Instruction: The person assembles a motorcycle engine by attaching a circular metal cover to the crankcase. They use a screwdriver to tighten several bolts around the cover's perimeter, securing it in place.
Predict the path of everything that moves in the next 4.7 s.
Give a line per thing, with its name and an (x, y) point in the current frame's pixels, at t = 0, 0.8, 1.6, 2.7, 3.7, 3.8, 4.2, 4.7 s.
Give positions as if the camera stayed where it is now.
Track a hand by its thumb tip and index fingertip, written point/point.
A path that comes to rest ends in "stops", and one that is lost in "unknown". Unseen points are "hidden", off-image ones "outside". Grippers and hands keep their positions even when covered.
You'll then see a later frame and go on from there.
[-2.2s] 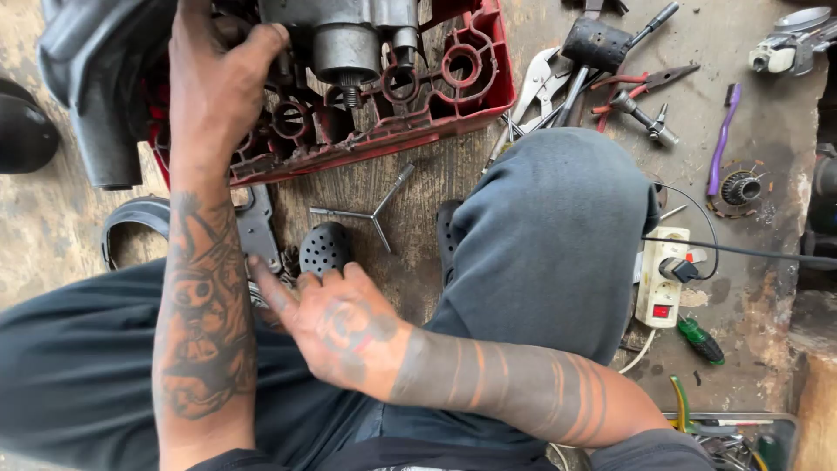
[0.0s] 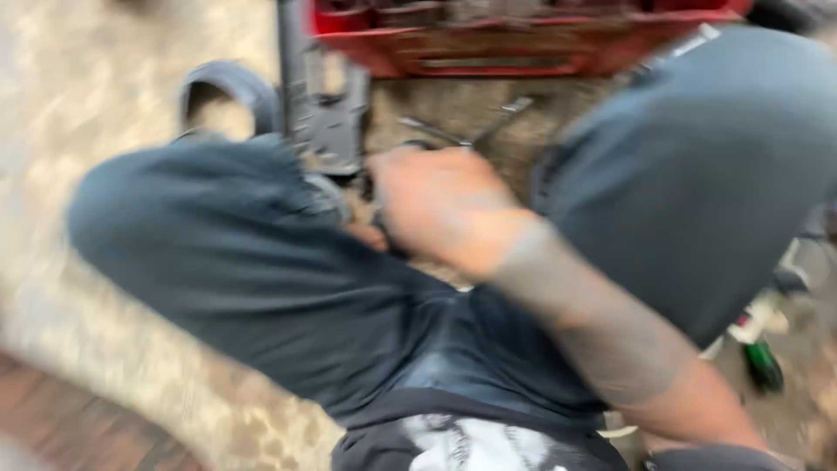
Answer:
right hand: (359, 216)/(381, 186) (472, 179)/(482, 146) (472, 138)/(485, 78) (602, 9)/outside outside outside outside outside

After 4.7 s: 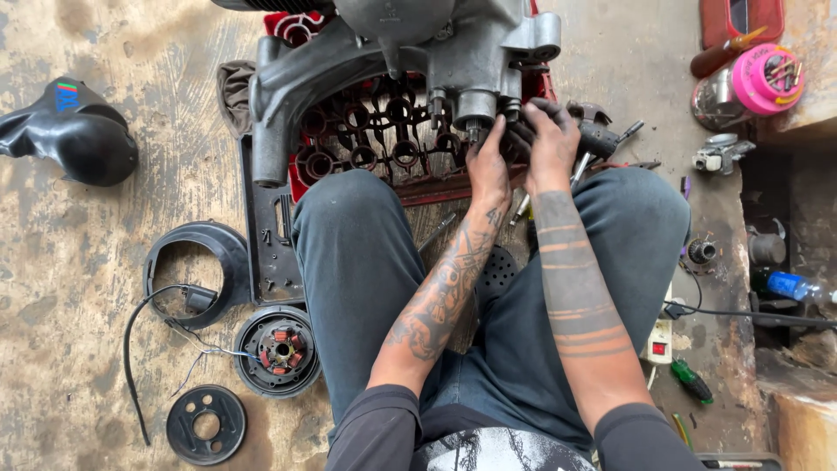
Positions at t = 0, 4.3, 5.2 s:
left hand: (502, 116)/(504, 124) (241, 341)/(227, 329) (244, 336)/(229, 325)

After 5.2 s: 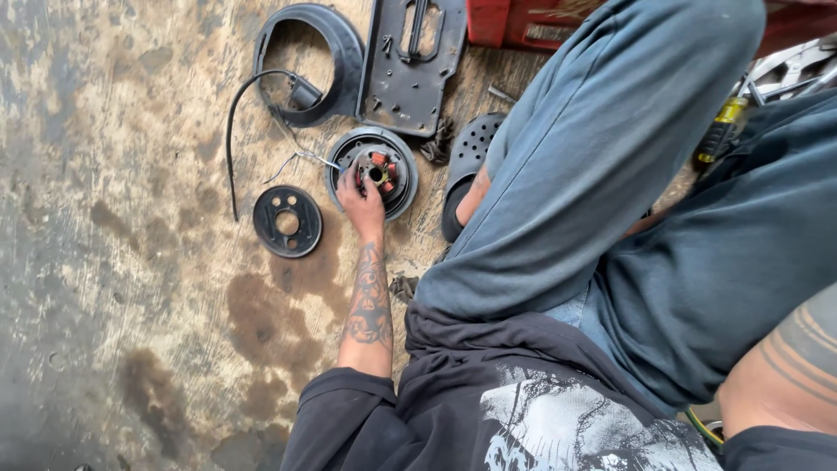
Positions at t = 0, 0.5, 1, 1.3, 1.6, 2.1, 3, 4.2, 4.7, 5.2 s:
round black metal cover plate with holes: (288, 221) (288, 221) (302, 219) (284, 238) (266, 189) outside outside outside (635, 172) (588, 187)
left hand: (369, 178)/(358, 162) (373, 181)/(327, 170) (337, 224)/(305, 224) (300, 232)/(281, 244) (285, 208)/(264, 201) (697, 132)/(831, 62) outside outside outside outside

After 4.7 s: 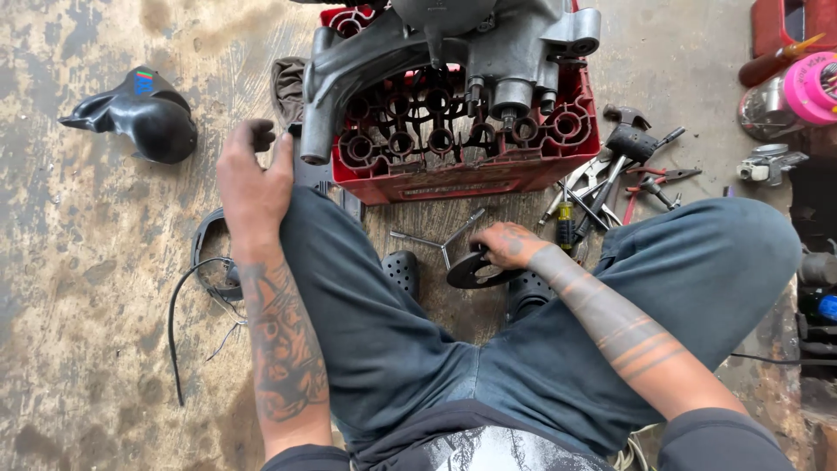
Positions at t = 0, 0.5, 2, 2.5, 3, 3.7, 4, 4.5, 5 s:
round black metal cover plate with holes: (487, 268) (472, 281) (466, 193) (455, 185) (457, 185) (448, 188) (443, 248) (469, 311) (479, 294)
left hand: (283, 138)/(270, 127) (249, 161)/(252, 156) (281, 145)/(285, 141) (286, 146)/(289, 142) (289, 148)/(289, 143) (291, 147)/(290, 138) (297, 154)/(296, 143) (339, 153)/(318, 130) (346, 156)/(298, 132)
right hand: (485, 253)/(474, 248) (465, 265)/(455, 260) (517, 189)/(518, 179) (509, 186)/(513, 177) (507, 188)/(510, 180) (505, 191)/(507, 178) (483, 237)/(484, 225) (469, 286)/(467, 274) (482, 279)/(489, 265)

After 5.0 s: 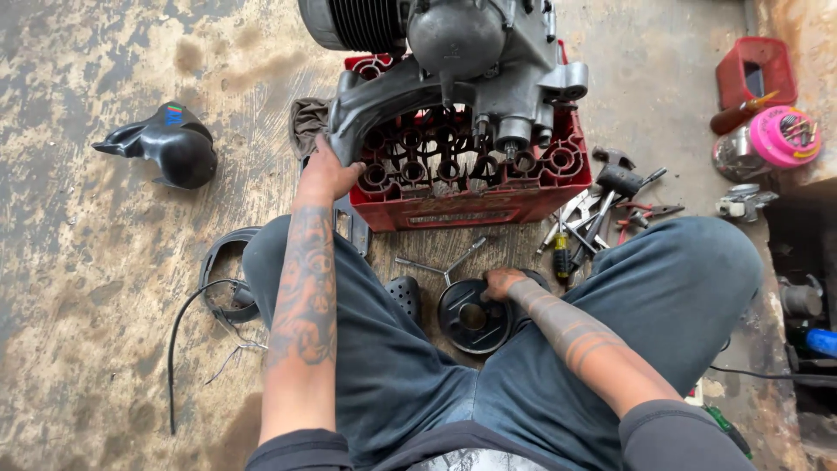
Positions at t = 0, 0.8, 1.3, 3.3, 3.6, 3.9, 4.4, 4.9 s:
round black metal cover plate with holes: (475, 317) (467, 325) (467, 325) (467, 325) (467, 325) (467, 325) (453, 342) (526, 260)
grey metal motorcycle engine: (455, 47) (445, 55) (450, 44) (443, 41) (452, 52) (463, 47) (468, 55) (474, 49)
left hand: (366, 163)/(323, 141) (364, 179)/(337, 180) (353, 188)/(328, 173) (431, 248)/(381, 175) (421, 265)/(417, 201) (430, 258)/(432, 201) (418, 242)/(418, 201) (454, 219)/(458, 188)
right hand: (480, 296)/(487, 284) (447, 139)/(444, 126) outside unknown

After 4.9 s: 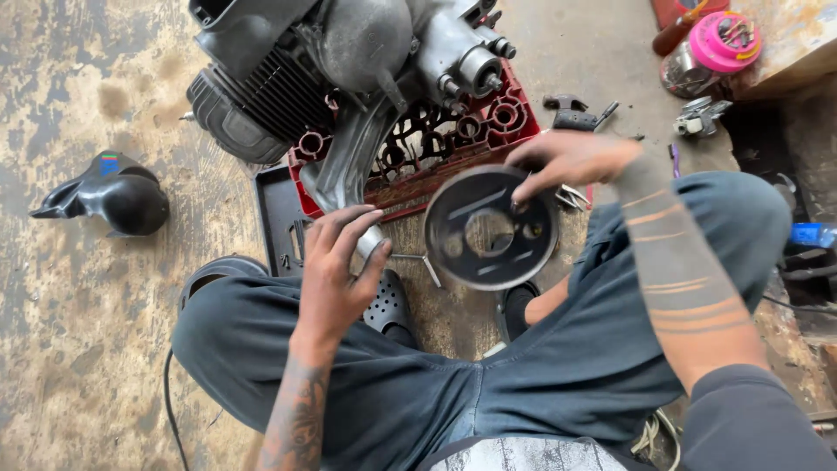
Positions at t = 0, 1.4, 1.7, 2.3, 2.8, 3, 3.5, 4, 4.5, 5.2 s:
round black metal cover plate with holes: (490, 229) (470, 73) (468, 83) (474, 79) (469, 83) (471, 82) (474, 82) (469, 83) (472, 85) (518, 117)
grey metal motorcycle engine: (353, 55) (361, 37) stops
left hand: (390, 242)/(383, 211) (466, 106)/(463, 89) (451, 81)/(453, 24) (471, 49)/outside (465, 62)/(477, 15) (468, 61)/(479, 12) (474, 63)/(486, 12) (463, 70)/(469, 17) (459, 76)/(457, 27) (478, 119)/(468, 81)
right hand: (519, 200)/(499, 184) (544, 76)/(547, 49) (532, 85)/(537, 69) (530, 86)/(528, 76) (524, 86)/(522, 72) (528, 79)/(526, 64) (535, 78)/(533, 59) (533, 67)/(532, 48) (548, 49)/(541, 35) (647, 35)/(589, 12)

